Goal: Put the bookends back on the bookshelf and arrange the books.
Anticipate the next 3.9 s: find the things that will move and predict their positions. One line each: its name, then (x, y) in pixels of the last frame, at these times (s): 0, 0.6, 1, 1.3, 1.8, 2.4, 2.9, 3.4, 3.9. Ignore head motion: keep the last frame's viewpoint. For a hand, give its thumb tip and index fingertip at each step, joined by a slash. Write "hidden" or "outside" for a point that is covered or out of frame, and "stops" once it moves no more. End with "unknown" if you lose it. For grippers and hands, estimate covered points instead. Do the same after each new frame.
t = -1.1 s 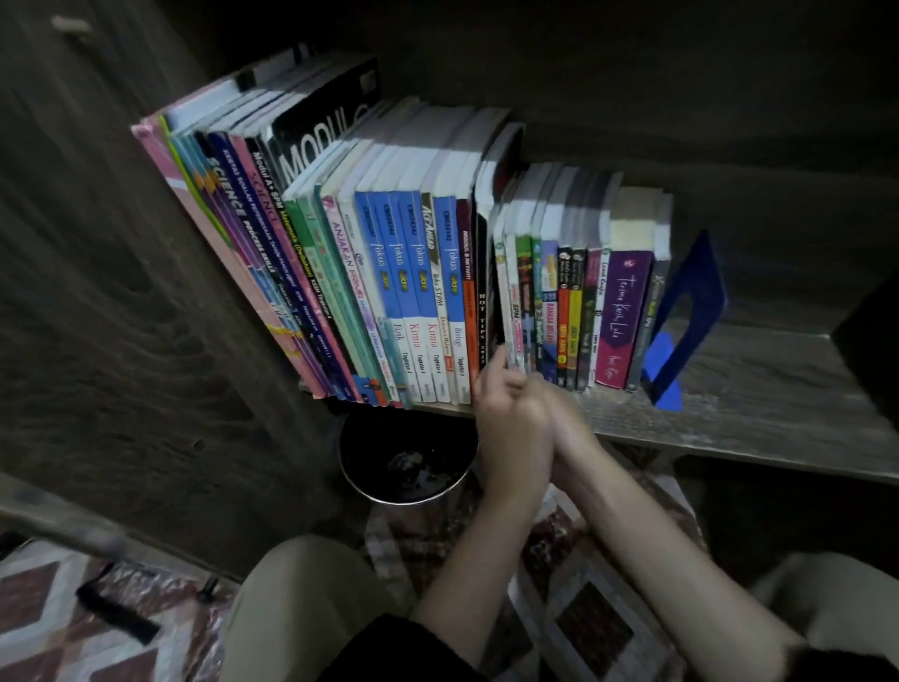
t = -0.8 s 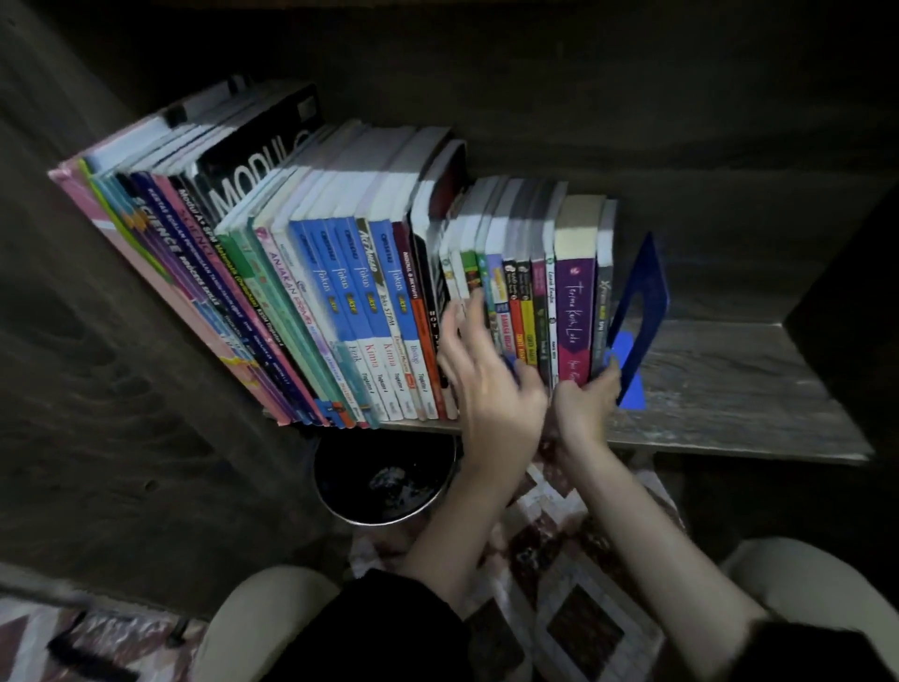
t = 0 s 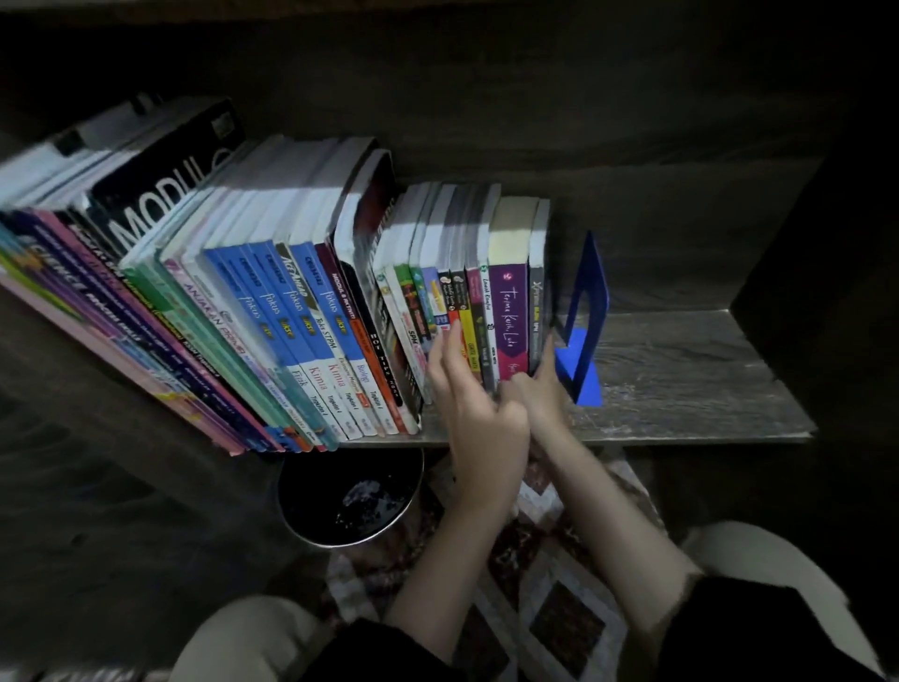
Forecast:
blue metal bookend: (584, 323) (582, 318) (556, 312) (557, 322) stops
left hand: (502, 376)/(461, 317) (512, 399)/(506, 366) (520, 383)/(502, 352) (439, 383)/(445, 356) (180, 412)/(207, 383) (210, 376)/(259, 367) (213, 378)/(245, 371) (433, 380)/(439, 330) (473, 363)/(438, 247)
right hand: (496, 370)/(538, 327) (587, 317)/(556, 330) (547, 317)/(516, 319) (568, 331)/(557, 323) (347, 422)/(344, 398) (324, 432)/(331, 407) (319, 374)/(330, 385) (524, 356)/(538, 300) (530, 354)/(523, 250)

